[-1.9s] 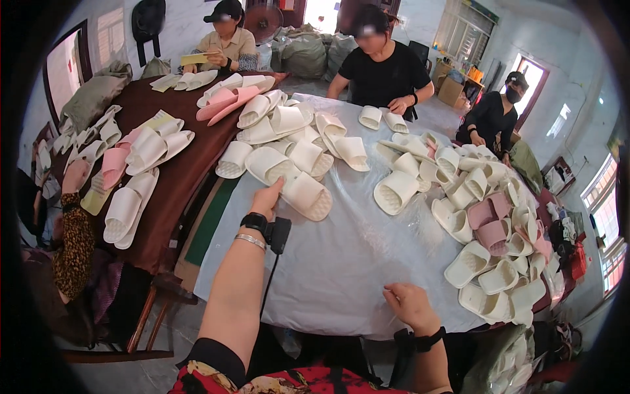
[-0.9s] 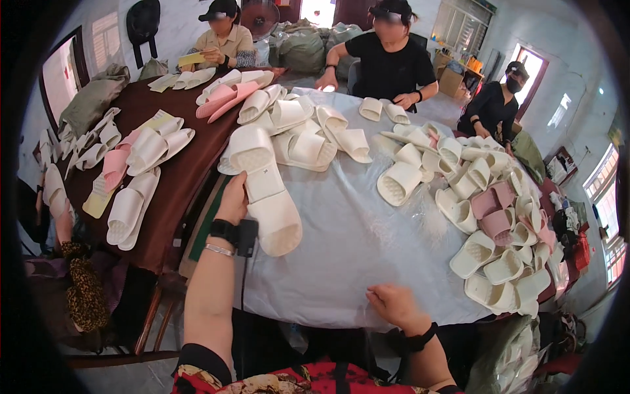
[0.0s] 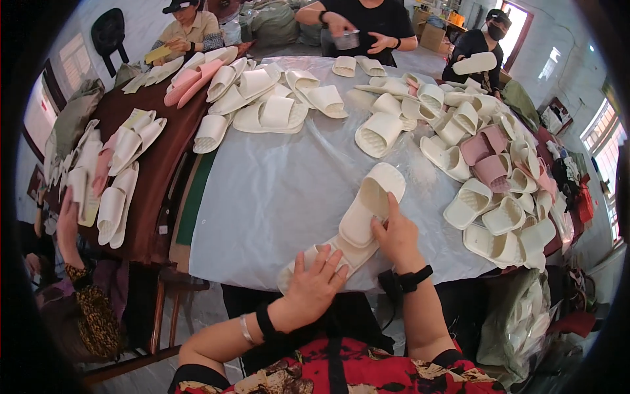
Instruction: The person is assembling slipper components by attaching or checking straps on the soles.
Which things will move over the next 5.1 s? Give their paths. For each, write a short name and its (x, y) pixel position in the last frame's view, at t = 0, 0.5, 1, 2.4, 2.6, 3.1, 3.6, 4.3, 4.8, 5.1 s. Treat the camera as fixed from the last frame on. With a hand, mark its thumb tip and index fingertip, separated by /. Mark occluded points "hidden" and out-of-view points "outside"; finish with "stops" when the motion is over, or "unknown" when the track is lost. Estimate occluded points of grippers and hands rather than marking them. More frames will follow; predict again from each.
white slide slipper: (325, 262) (276, 249) (299, 250) (304, 266) (301, 266) (292, 251) stops
white slide slipper: (371, 204) (387, 213) (338, 249) (350, 229) (347, 229) (339, 243) stops
thin clear plastic tie: hidden hidden hidden hidden hidden hidden hidden (346, 255) (317, 270) (338, 282)
left hand: (333, 296)/(342, 269) (264, 243)/(260, 221) (290, 237)/(283, 211) (326, 190)/(324, 188) (316, 195)/(317, 191) (321, 151)/(316, 153) (299, 173)/(297, 173) (347, 263)/(347, 257) (301, 272)/(301, 268) (336, 289)/(335, 284)
right hand: (372, 222)/(394, 197) (405, 204)/(409, 197) (357, 246)/(356, 230) (312, 284)/(310, 258) (313, 285)/(310, 259) (319, 256)/(315, 230) (349, 176)/(347, 174) (351, 257)/(349, 251) (444, 262)/(443, 266) (340, 284)/(344, 280)

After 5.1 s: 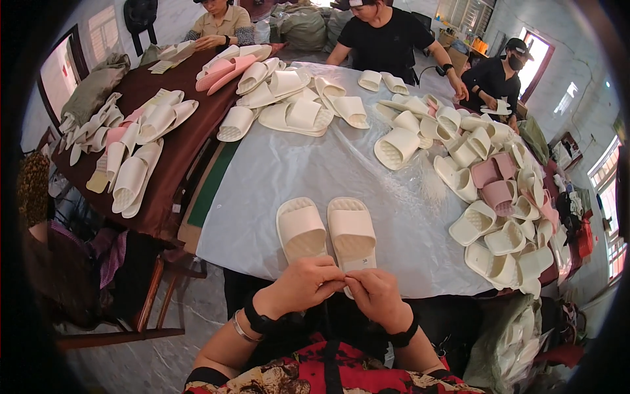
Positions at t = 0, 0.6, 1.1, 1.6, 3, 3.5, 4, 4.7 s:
white slide slipper: (301, 234) (306, 250) (311, 256) (312, 253) (323, 269) stops
thin clear plastic tie: (345, 279) (337, 264) hidden hidden hidden hidden (337, 206) (340, 208)
left hand: (342, 285)/(342, 280) (299, 218)/(297, 206) (312, 222)/(308, 223) (310, 221)/(310, 221) (358, 224)/(359, 223) (345, 219)/(342, 216) (338, 200)/(335, 197) (339, 207)/(339, 205)
right hand: (346, 281)/(351, 277) (347, 278)/(352, 279) (322, 250)/(325, 251) (323, 252)/(328, 247) (366, 246)/(370, 248) (367, 246)/(372, 247) (374, 229)/(377, 223) (337, 228)/(337, 218)

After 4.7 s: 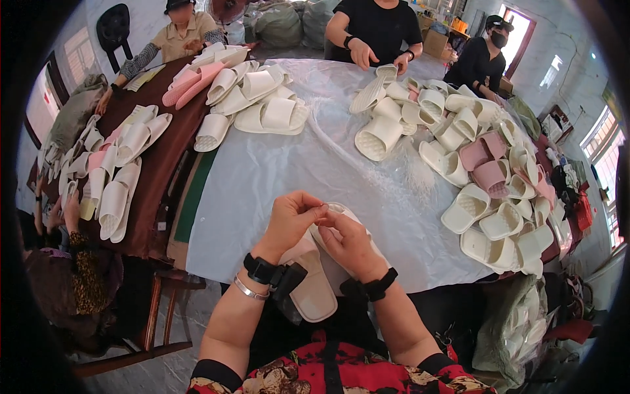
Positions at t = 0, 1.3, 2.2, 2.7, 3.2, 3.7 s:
thin clear plastic tie: (324, 209) (322, 229) (322, 234) (323, 234) (321, 238) (326, 233)
left hand: (323, 208)/(322, 206) (318, 234)/(316, 229) (314, 237)/(312, 234) (316, 239)/(313, 236) (318, 240)/(317, 237) (325, 237)/(324, 234)
right hand: (322, 230)/(322, 219) (329, 233)/(327, 227) (329, 232)/(332, 230) (331, 235)/(332, 233) (325, 238)/(325, 236) (329, 236)/(329, 233)

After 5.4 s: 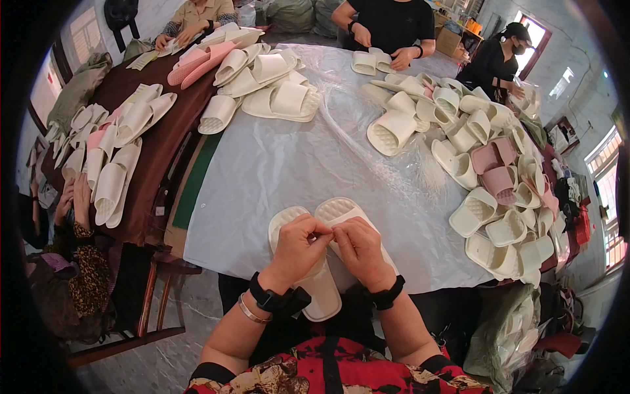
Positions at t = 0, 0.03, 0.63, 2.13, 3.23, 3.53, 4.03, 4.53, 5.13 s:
white slide slipper: (121, 185) (121, 185) (121, 185) (121, 185) (133, 189) (190, 231) (288, 269) (295, 260) (307, 249)
white slide slipper: (110, 182) (110, 182) (110, 182) (110, 182) (125, 171) (210, 189) (332, 281) (296, 245) (368, 227)
left hand: (329, 235)/(328, 232) (329, 235)/(328, 232) (325, 233)/(324, 225) (216, 224)/(215, 220) (139, 195)/(123, 191) (178, 244)/(172, 219) (260, 230)/(259, 225) (261, 204)/(271, 203) (282, 225)/(284, 205)
right hand: (338, 233)/(336, 230) (338, 233)/(336, 230) (335, 232)/(335, 226) (397, 213)/(403, 212) (344, 259)/(349, 258) (347, 262)/(351, 259) (365, 248)/(366, 228) (325, 265)/(324, 241) (360, 220)/(375, 187)

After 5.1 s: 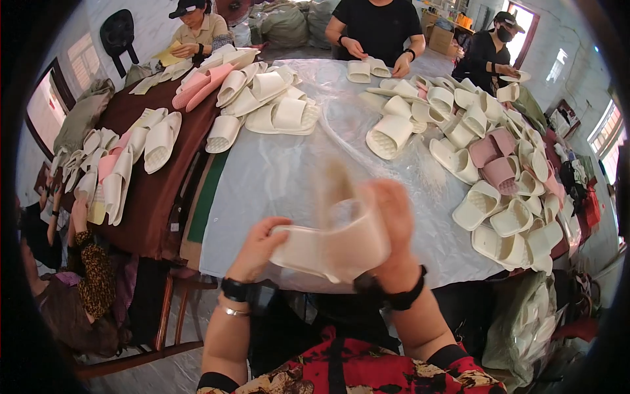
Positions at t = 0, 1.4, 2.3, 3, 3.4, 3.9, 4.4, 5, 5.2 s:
white slide slipper: (307, 252) (292, 215) (281, 237) (281, 247) (284, 246) (298, 251) (290, 246) (331, 277) (331, 277)
white slide slipper: (349, 222) (365, 223) stops
thin clear plastic tie: hidden hidden (336, 225) (300, 239) (314, 239) (336, 240) hidden hidden hidden
left hand: (284, 233)/(285, 215) (302, 244)/(299, 225) (293, 226)/(277, 203) (281, 208)/(279, 215) (290, 229)/(295, 231) (286, 225)/(282, 220) (262, 220)/(263, 212) (305, 179)/(297, 175) (357, 173)/(352, 174)
right hand: (350, 220)/(359, 187) (363, 182)/(365, 184) (351, 238)/(359, 235) (307, 247)/(312, 247) (302, 250)/(307, 248) (349, 252)/(349, 247) (373, 314)/(353, 303) (384, 235)/(392, 240) (381, 236)/(386, 240)

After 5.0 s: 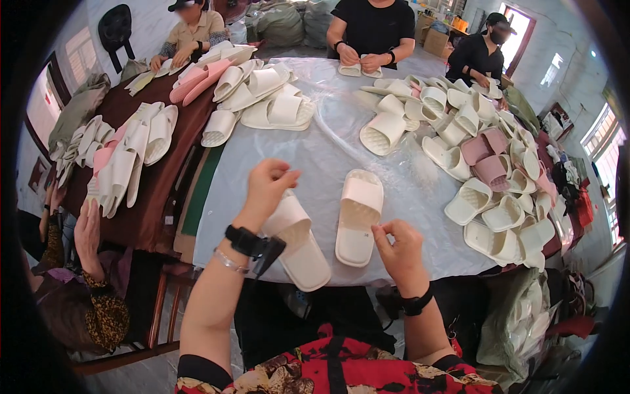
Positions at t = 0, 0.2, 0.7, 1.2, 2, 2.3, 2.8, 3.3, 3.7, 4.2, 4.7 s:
white slide slipper: (359, 217) (359, 217) (360, 231) (366, 229) (363, 218) (370, 223) stops
thin clear plastic tie: hidden hidden hidden hidden (341, 209) (337, 214) (325, 211) stops
left hand: (298, 173)/(290, 169) (348, 168)/(343, 169) (350, 193)/(339, 197) (354, 214)/(340, 221) (336, 212)/(332, 211) (336, 217)/(337, 217) (321, 207)/(323, 198) (309, 202)/(315, 185) (332, 210)/(324, 192) (320, 221)/(320, 212) (318, 221)/(322, 208)
right hand: (375, 228)/(383, 233) (372, 230)/(377, 233) (368, 236)/(373, 241) (360, 232)/(362, 235) (361, 217)/(363, 200) (337, 224)/(334, 210) (336, 224)/(335, 215) (327, 228)/(325, 220) (326, 228)/(326, 224) (336, 221)/(335, 215) (331, 222)/(330, 213)

